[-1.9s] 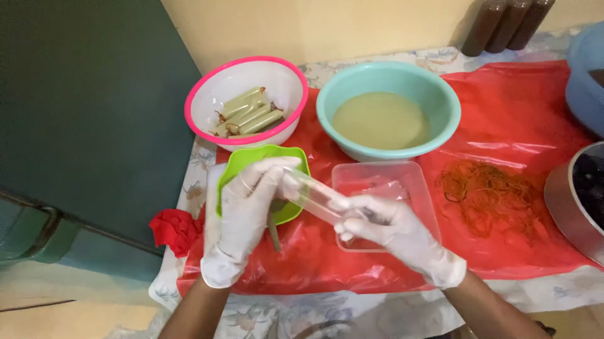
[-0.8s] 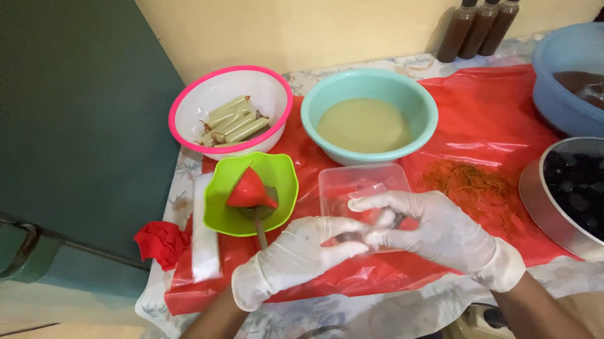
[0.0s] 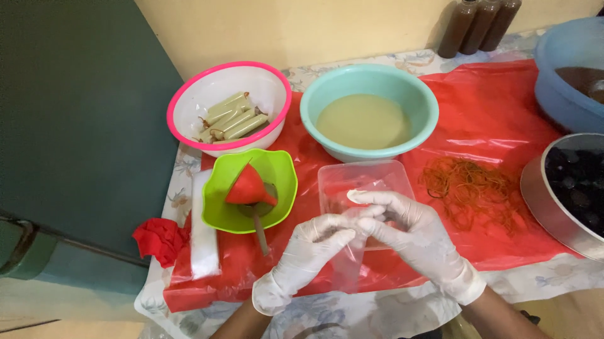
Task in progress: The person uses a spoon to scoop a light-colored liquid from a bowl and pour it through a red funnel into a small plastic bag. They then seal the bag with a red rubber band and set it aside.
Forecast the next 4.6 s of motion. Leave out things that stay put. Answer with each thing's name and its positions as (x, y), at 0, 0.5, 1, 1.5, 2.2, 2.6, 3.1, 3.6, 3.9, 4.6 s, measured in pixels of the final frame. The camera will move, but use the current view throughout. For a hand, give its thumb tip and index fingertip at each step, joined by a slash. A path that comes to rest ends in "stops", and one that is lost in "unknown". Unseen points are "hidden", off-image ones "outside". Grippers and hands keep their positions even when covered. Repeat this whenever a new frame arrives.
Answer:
narrow clear plastic bag: (349, 254) (343, 251) (334, 262) (312, 299) (251, 235) (253, 235) (259, 235) (258, 239) (256, 247) (288, 245)
red funnel: (249, 187) (249, 187) (249, 187) (249, 187) (256, 150) (280, 147) (288, 151) (288, 160) (284, 165) (263, 172)
left hand: (352, 235)/(357, 232) (347, 234)/(347, 232) (350, 239)/(349, 234) (324, 267)/(324, 264) (252, 204)/(249, 200) (255, 196)/(252, 188) (269, 195)/(264, 187) (267, 194)/(261, 188) (271, 204)/(267, 191) (265, 214)/(276, 200)
right hand: (359, 223)/(350, 198) (376, 218)/(365, 202) (356, 237)/(357, 228) (281, 194)/(262, 175) (262, 173)/(263, 162) (305, 174)/(307, 159) (308, 183)/(313, 170) (306, 194)/(308, 180) (304, 195)/(302, 184) (291, 190)/(280, 181)

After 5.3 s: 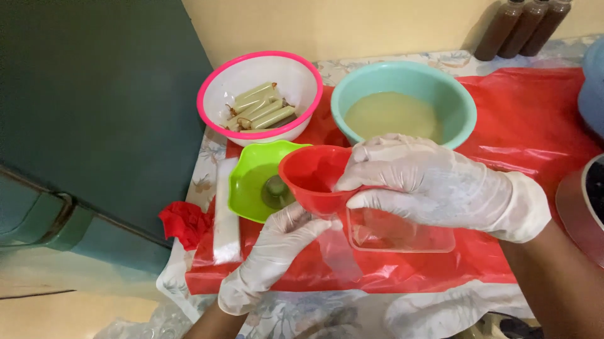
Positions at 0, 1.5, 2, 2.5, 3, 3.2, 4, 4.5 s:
narrow clear plastic bag: (338, 252) (412, 204) (408, 206) (395, 189) (382, 171) (380, 172) (374, 165) (373, 167)
red funnel: (319, 179) (425, 142) (427, 146) (420, 144) (365, 99) (367, 103) (361, 119) (371, 120)
metal spoon: (277, 191) (283, 193) (278, 184) (281, 173) (449, 36) (432, 89) (400, 110) (424, 86)
left hand: (332, 223)/(337, 203) (409, 177)/(407, 161) (411, 179)/(405, 164) (366, 177)/(333, 167) (368, 136)/(369, 127) (369, 138)/(366, 126) (363, 148)/(364, 139) (366, 149)/(368, 138)
right hand: (352, 205)/(337, 193) (281, 223)/(293, 215) (296, 196)/(290, 197) (287, 181)/(286, 179) (455, 75)/(454, 51) (441, 109)/(440, 92) (414, 115)/(409, 111) (444, 95)/(437, 85)

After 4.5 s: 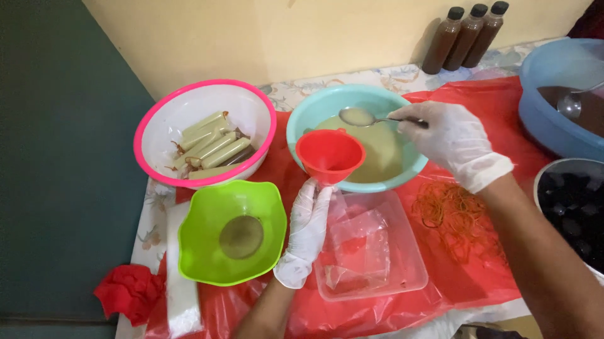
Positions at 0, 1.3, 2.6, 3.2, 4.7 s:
metal spoon: (379, 120) (373, 114) (373, 126) (384, 115) (375, 150)
right hand: (401, 126)/(393, 115) (390, 130)/(384, 111) (393, 132)/(386, 125) (416, 119)/(401, 115) (372, 156)/(369, 155)

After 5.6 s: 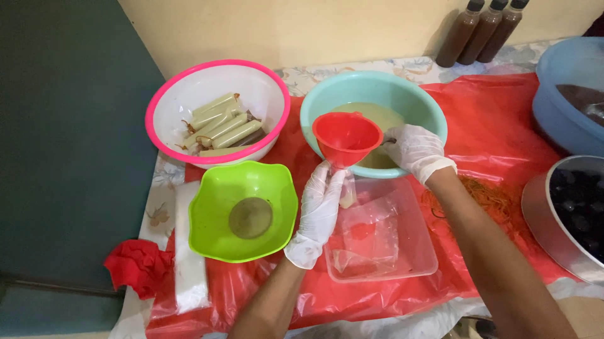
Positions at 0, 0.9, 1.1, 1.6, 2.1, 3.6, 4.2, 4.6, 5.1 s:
metal spoon: (388, 140) (400, 93) (388, 117) (380, 121) (385, 144) (395, 99) (391, 121) (386, 128) (385, 141)
right hand: (385, 146)/(380, 144) (435, 102)/(417, 94) (417, 125)/(405, 112) (389, 130)/(385, 124) (377, 151)/(378, 150) (419, 103)/(408, 101) (417, 124)/(405, 114) (391, 133)/(387, 130) (379, 150)/(378, 147)

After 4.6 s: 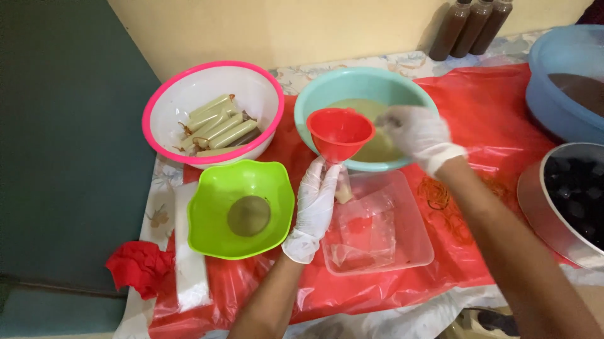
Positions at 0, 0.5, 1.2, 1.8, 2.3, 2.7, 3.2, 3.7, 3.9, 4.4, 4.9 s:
metal spoon: (379, 122) (380, 135) (375, 114) (387, 94) (381, 103) (380, 137) (380, 138) (375, 116) (383, 101) (388, 100) (374, 116)
right hand: (385, 127)/(380, 124) (374, 144)/(373, 142) (386, 117)/(381, 112) (415, 98)/(400, 97) (397, 112)/(391, 102) (371, 146)/(371, 141) (372, 145)/(373, 144) (387, 118)/(382, 114) (401, 105)/(394, 100) (416, 105)/(401, 99) (389, 122)/(385, 117)

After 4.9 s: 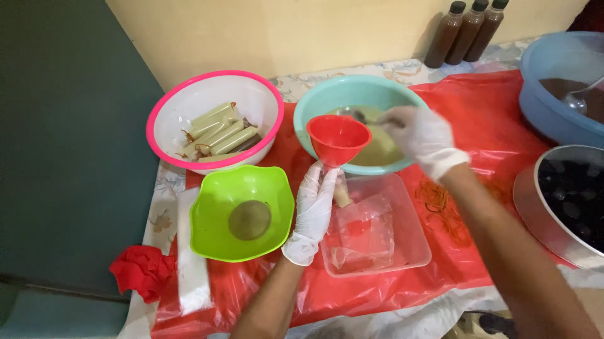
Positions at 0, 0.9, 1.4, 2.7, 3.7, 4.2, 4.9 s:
red funnel: (338, 139) (340, 138) (362, 114) (344, 129) (338, 133) stops
metal spoon: (371, 121) (379, 142) hidden hidden (385, 89) (376, 98) (380, 130)
left hand: (336, 170)/(335, 157) (335, 170)/(334, 156) (343, 157)/(341, 142) (334, 164)/(334, 153) (332, 166)/(335, 157) (336, 168)/(333, 153) (335, 168)/(332, 153)
right hand: (385, 127)/(382, 123) (371, 151)/(374, 154) (373, 149)/(377, 153) (367, 146)/(374, 149) (409, 90)/(399, 92) (390, 110)/(386, 100) (374, 139)/(372, 139)

